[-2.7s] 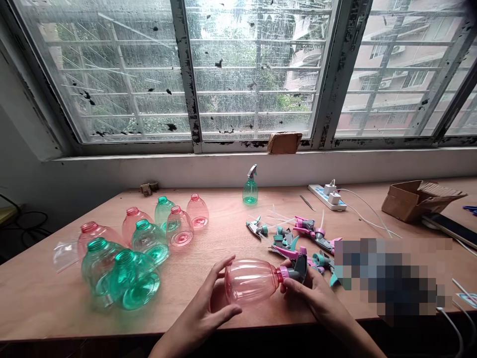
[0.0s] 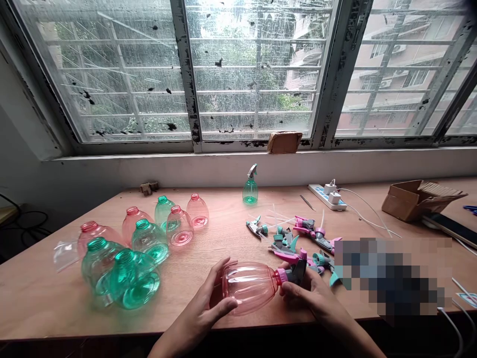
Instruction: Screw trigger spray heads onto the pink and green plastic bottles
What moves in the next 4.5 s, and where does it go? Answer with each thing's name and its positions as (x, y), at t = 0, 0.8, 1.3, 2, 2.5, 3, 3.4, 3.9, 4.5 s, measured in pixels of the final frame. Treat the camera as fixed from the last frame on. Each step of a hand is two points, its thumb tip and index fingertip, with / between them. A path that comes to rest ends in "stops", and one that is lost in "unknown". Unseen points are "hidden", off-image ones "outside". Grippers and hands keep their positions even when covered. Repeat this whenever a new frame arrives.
pink plastic bottle: (250, 285) (249, 283) (251, 286) (253, 284) (245, 274) (259, 291) (268, 273) (274, 254) (257, 242)
grey and pink trigger spray head: (295, 271) (295, 273) (298, 274) (296, 270) (261, 227) (278, 250) (275, 236) (281, 220) (265, 211)
left hand: (233, 298)/(231, 259) (238, 307)/(231, 258) (239, 316)/(236, 265) (240, 305)/(238, 270) (244, 305)/(232, 274) (249, 321)/(247, 272) (244, 305)/(252, 283) (245, 309)/(252, 285) (245, 310)/(252, 289)
right hand: (284, 282)/(281, 275) (285, 277)/(288, 286) (288, 270)/(287, 297) (294, 263)/(286, 267) (285, 276)/(276, 274) (277, 316)/(270, 263) (274, 292)/(274, 255) (289, 270)/(293, 244) (272, 291)/(264, 256)

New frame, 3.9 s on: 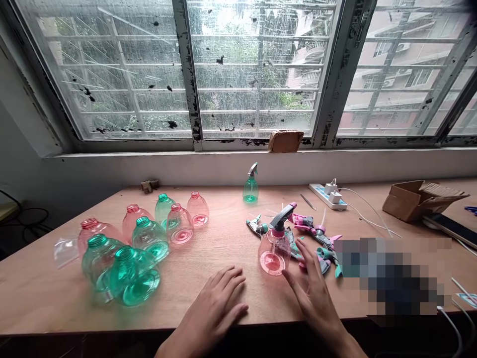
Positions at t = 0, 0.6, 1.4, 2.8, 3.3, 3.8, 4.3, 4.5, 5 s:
pink plastic bottle: (274, 253) (257, 240) (244, 225) (230, 194) stops
grey and pink trigger spray head: (281, 219) (266, 210) (252, 201) (233, 174) stops
pink plastic bottle: (180, 226) (180, 226) (180, 226) (180, 226) (188, 230) (238, 269) (238, 268) (235, 263) (231, 262)
grey and pink trigger spray head: (319, 264) (319, 264) (319, 264) (319, 264) (319, 264) (319, 264) (305, 271) (287, 280) (309, 268)
left hand: (244, 307)/(251, 283) (244, 307)/(251, 287) (244, 307)/(251, 288) (247, 315)/(251, 301) (244, 310)/(251, 288) (230, 278)/(214, 249) (234, 282)/(222, 250) (229, 275)/(217, 249) (223, 268)/(212, 247)
right hand: (288, 268)/(293, 243) (271, 289)/(264, 254) (243, 249)/(236, 227) (197, 220)/(179, 205) (195, 221)/(198, 221) (267, 280)/(265, 277) (297, 281)/(296, 260) (284, 287)/(282, 269) (310, 254)/(303, 258)

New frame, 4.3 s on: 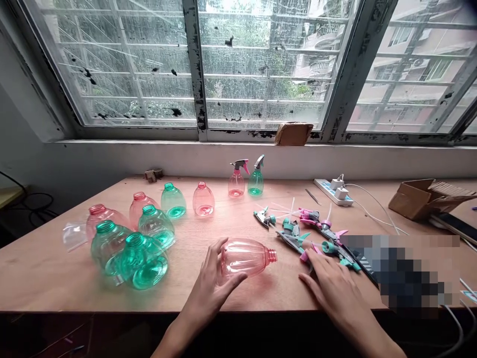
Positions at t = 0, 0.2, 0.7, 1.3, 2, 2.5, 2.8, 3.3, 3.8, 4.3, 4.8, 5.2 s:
pink plastic bottle: (245, 258) (242, 253) (238, 251) (247, 258) (253, 270) (258, 266) (257, 265) (261, 267) (261, 269) (260, 270) (256, 276) (258, 270)
grey and pink trigger spray head: (313, 263) (295, 270) (318, 260) (305, 265) (300, 273) (304, 275) stops
left hand: (242, 270)/(230, 239) (237, 263)/(224, 238) (231, 257)/(219, 236) (239, 270)/(230, 240) (244, 278)/(238, 248) (247, 284)/(238, 245) (246, 282)/(238, 244) (242, 275)/(239, 246) (243, 277)/(237, 244) (241, 272)/(239, 251) (236, 264)/(239, 251) (238, 267)/(239, 248)
right hand: (303, 272)/(302, 252) (290, 277)/(288, 259) (319, 246)/(311, 250) (301, 257)/(291, 257) (301, 266)/(285, 260) (302, 263)/(289, 261) (301, 263)/(289, 262) (295, 276)/(289, 262) (295, 274)/(290, 263) (293, 278)/(290, 265) (296, 282)/(291, 266) (295, 278)/(291, 265)

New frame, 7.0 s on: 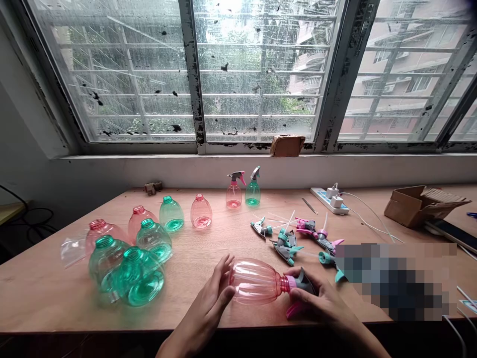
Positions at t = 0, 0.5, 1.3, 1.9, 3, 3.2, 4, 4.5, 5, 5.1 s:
left hand: (234, 285)/(231, 255) (241, 301)/(237, 260) (240, 298)/(234, 257) (241, 301)/(235, 258) (234, 287)/(235, 286) (237, 287)/(235, 290) (238, 290)/(236, 260) (236, 290)/(234, 260) (241, 305)/(231, 256) (241, 303)/(230, 255)
right hand: (290, 289)/(285, 280) (290, 283)/(286, 278) stops

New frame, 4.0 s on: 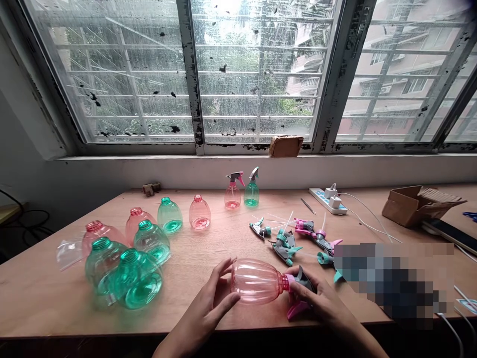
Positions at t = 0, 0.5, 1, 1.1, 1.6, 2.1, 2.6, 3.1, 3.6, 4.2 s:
left hand: (236, 292)/(234, 261) (235, 291)/(233, 261) (239, 306)/(229, 257) (239, 305)/(228, 256) (238, 301)/(231, 258) (235, 294)/(231, 258) (236, 298)/(231, 260) (233, 290)/(232, 259) (235, 297)/(234, 263) (233, 291)/(233, 262)

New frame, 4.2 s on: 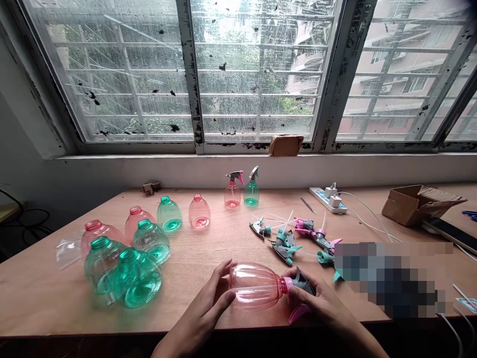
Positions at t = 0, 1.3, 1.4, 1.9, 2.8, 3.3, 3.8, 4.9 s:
left hand: (233, 290)/(233, 262) (238, 304)/(235, 261) (239, 305)/(235, 261) (234, 294)/(233, 262) (234, 297)/(232, 261) (239, 306)/(234, 262) (236, 303)/(233, 261) (242, 319)/(236, 264)

